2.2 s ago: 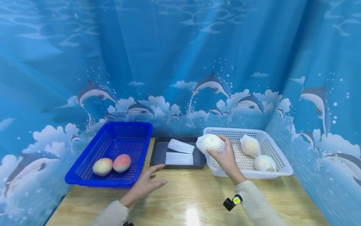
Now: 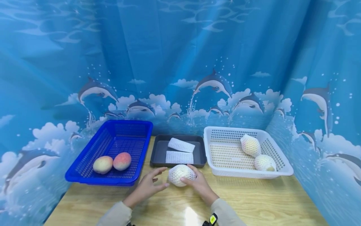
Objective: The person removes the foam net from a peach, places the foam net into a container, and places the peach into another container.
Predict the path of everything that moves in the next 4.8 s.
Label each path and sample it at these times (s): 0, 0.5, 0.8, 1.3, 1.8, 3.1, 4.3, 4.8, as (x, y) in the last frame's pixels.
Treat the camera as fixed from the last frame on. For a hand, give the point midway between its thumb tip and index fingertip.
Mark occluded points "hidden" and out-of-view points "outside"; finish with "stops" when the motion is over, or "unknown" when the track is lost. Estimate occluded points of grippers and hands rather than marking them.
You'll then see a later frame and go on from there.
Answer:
left hand: (168, 176) (168, 176) (168, 176) (168, 176) (168, 176) (165, 171) (158, 171) (159, 171)
right hand: (185, 171) (184, 172) (185, 171) (186, 172) (188, 172) (201, 171) (216, 175) (216, 176)

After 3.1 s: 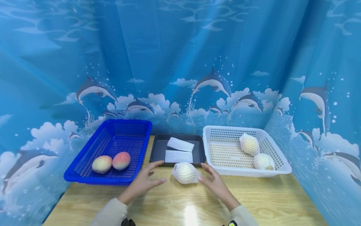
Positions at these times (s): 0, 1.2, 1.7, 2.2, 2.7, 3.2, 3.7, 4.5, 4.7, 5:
left hand: (164, 170) (157, 170) (158, 170) (163, 170) (168, 170) (172, 171) (173, 172) (172, 171) (171, 170) (170, 167)
right hand: (200, 170) (216, 174) (215, 175) (205, 173) (194, 171) (188, 169) (185, 170) stops

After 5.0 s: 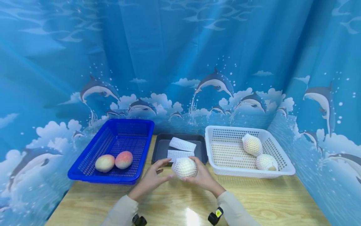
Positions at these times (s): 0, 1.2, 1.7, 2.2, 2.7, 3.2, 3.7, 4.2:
pale yellow peach with pink blush: (184, 168) (189, 159) (191, 160) (191, 160) (191, 160) (190, 160) (187, 160) (185, 161)
white foam net sleeve: (184, 168) (188, 159) (190, 160) (191, 160) (191, 160) (192, 160) (192, 160) (189, 161)
left hand: (172, 167) (174, 152) (178, 155) (180, 158) (180, 159) stops
right hand: (186, 168) (190, 159) stops

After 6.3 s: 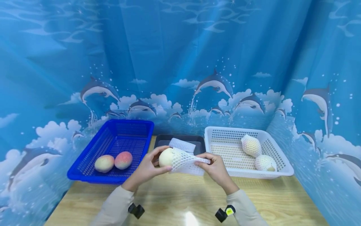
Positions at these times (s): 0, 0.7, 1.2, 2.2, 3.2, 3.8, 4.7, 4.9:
pale yellow peach with pink blush: (170, 159) (156, 157) (139, 150) (122, 147) (119, 138) (115, 136) (118, 145) (118, 146)
white foam net sleeve: (186, 163) (191, 158) (190, 150) (182, 149) stops
left hand: (170, 157) (155, 154) (138, 148) (121, 142) (118, 134) (113, 132) (116, 144) (116, 146)
right hand: (194, 161) (197, 156) (197, 148) (189, 146) (189, 153) (191, 154) (190, 157) (190, 157)

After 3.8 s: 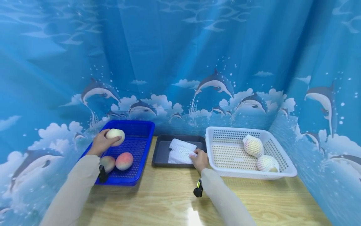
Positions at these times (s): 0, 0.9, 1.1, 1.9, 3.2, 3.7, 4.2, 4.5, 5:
pale yellow peach with pink blush: (115, 137) (118, 146) (119, 147) (122, 150) stops
left hand: (114, 133) (117, 145) (117, 147) (119, 149) (116, 142) (122, 133) (131, 134) (136, 136) (146, 143)
right hand: (191, 154) (191, 157) (191, 158) (190, 158) (190, 153) (187, 146) (197, 140) (210, 138) (229, 140)

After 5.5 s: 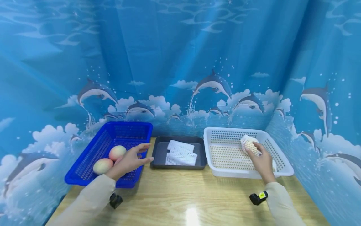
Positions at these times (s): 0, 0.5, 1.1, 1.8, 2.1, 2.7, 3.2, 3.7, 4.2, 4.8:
peach wrapped in white foam net: (272, 165) (272, 165) (272, 165) (260, 162) (259, 162) (258, 162) (257, 162) (258, 160) (257, 155) (244, 149)
left hand: (151, 151) (153, 152) (155, 154) (155, 155) (155, 155) (154, 155) (154, 155) (155, 155) (159, 155) (165, 158)
right hand: (250, 145) (265, 150) (263, 153) (260, 156) (258, 156) (255, 157) (255, 158) (256, 156) (255, 150) (242, 143)

